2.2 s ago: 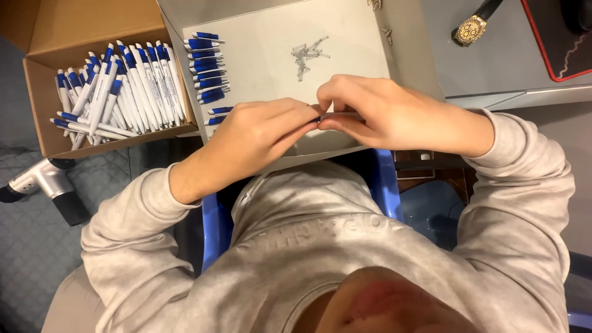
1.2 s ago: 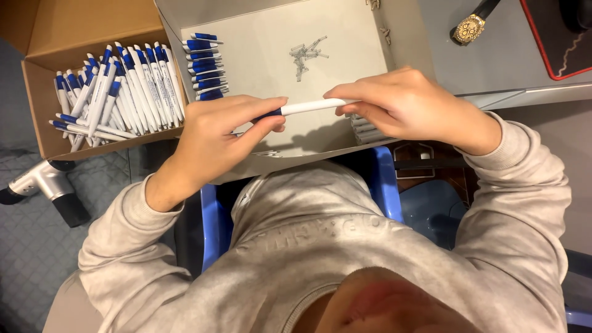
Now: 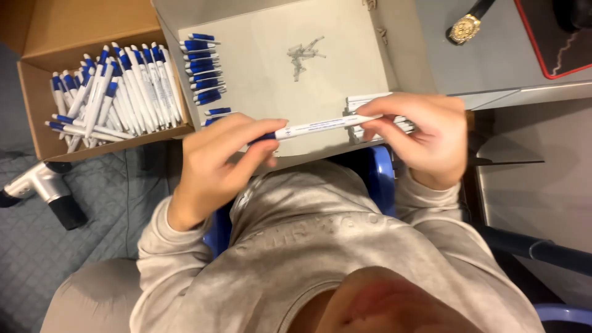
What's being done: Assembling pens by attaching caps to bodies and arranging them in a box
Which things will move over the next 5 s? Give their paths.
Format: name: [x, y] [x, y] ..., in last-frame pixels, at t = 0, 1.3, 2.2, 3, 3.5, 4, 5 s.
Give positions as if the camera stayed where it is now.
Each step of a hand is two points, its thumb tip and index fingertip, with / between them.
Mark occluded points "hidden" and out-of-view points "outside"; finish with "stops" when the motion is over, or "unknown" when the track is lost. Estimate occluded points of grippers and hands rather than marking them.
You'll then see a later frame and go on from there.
white pen with blue cap: [314, 128] [321, 115] [322, 117] [329, 122] [322, 117] [326, 122] [328, 124]
left hand: [275, 137]/[283, 124] [280, 129]/[283, 116] [278, 127]/[287, 121] [295, 133]/[296, 120] [286, 130]/[287, 115] [285, 131]/[294, 127] [298, 136]/[302, 123]
right hand: [363, 117]/[363, 110] [377, 90]/[374, 126] [365, 104]/[360, 101] [380, 101]/[386, 138] [358, 108]/[359, 98] [359, 111]/[362, 115] [379, 101]/[386, 135]

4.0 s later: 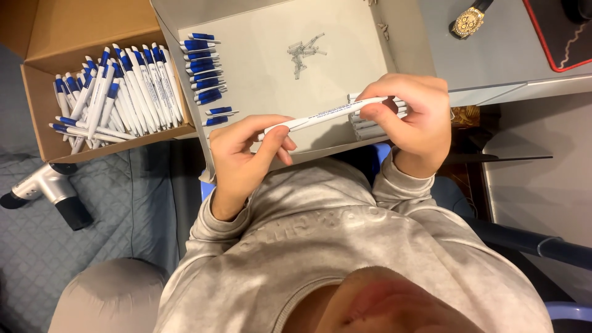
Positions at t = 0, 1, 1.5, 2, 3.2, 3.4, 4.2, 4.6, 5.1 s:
left hand: [283, 126]/[291, 121] [296, 131]/[299, 118] [291, 126]/[291, 107] [280, 119]/[291, 108] [291, 127]/[298, 114] [292, 126]/[298, 115] [281, 120]/[278, 104] [279, 123]/[281, 112] [283, 127]/[284, 118]
right hand: [357, 104]/[361, 108] [378, 92]/[386, 128] [371, 95]/[369, 114] [366, 93]/[361, 85] [374, 95]/[381, 125] [376, 98]/[387, 131] [357, 108]/[363, 118] [353, 100]/[355, 93] [354, 102]/[352, 102]

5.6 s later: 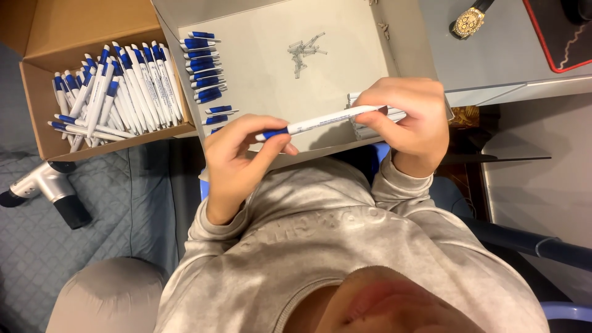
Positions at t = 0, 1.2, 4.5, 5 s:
white pen with blue cap: [320, 122] [99, 73] hidden hidden
left hand: [290, 134]/[285, 124] [100, 66]/[104, 56] unknown

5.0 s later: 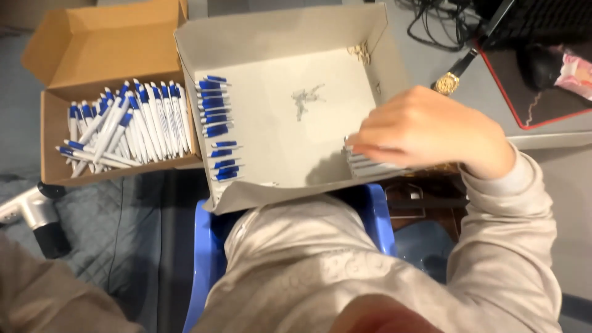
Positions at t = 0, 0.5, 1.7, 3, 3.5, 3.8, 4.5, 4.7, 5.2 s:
thin white ink refill: hidden hidden [267, 187] [346, 135] [340, 147] [342, 139] [361, 132] stops
right hand: [356, 147]/[359, 142] [366, 141]/[367, 143] [359, 142]/[357, 134] [354, 129]/[353, 136] [354, 128]/[358, 131] [355, 127]/[355, 125] [357, 123]/[362, 121] [358, 128]/[351, 123] [357, 128]/[350, 126]

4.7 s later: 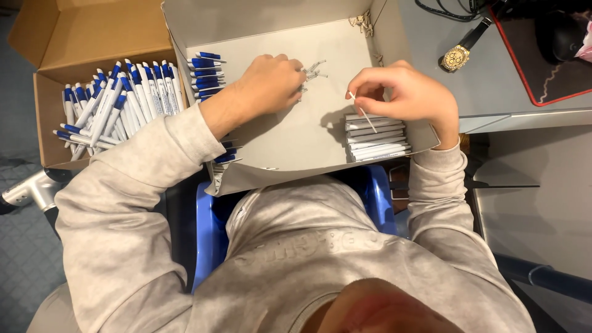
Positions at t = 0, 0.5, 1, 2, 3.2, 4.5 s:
thin white ink refill: [363, 112] [361, 112] [362, 113] [366, 108] [376, 74] [375, 75]
left hand: [296, 89]/[289, 86] [297, 94]/[287, 88] [298, 92]/[288, 83] [299, 47]/[295, 52] [340, 78]/[335, 82] [311, 91]/[327, 95]
right hand: [357, 104]/[350, 99] [356, 104]/[348, 102] [355, 103]/[347, 101] [356, 101]/[357, 97] [357, 85]/[355, 91] [367, 85]/[374, 93]

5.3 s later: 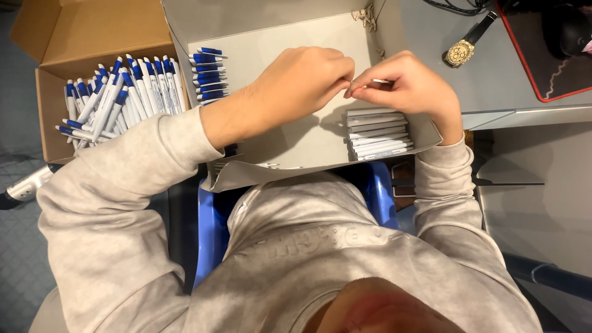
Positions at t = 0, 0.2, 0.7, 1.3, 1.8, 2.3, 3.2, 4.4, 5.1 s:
thin white ink refill: [381, 80] [384, 77] [387, 79] [380, 87] [381, 91] [382, 95] [367, 92] [366, 108] [385, 79]
small metal spring: hidden [354, 90] [353, 83] [339, 83] [336, 81] [338, 85] [329, 84] [327, 101] [343, 74]
small metal spring: hidden hidden [351, 78] [338, 76] [334, 76] [335, 79] [325, 83] [319, 89] [302, 69]
left hand: [349, 82]/[337, 83] [352, 93]/[345, 100] [346, 88]/[344, 97] [334, 91]/[329, 94] [330, 89]/[327, 93] [336, 92]/[329, 85] [331, 91]/[326, 86] [322, 93]/[316, 104] [299, 64]/[304, 64]
right hand: [355, 94]/[351, 96] [355, 92]/[352, 91] [361, 86]/[366, 88] [350, 82]/[345, 89] [342, 79]/[345, 80] [346, 82]/[348, 86] [338, 84]/[336, 90] [336, 89]/[337, 94] [354, 69]/[357, 76]

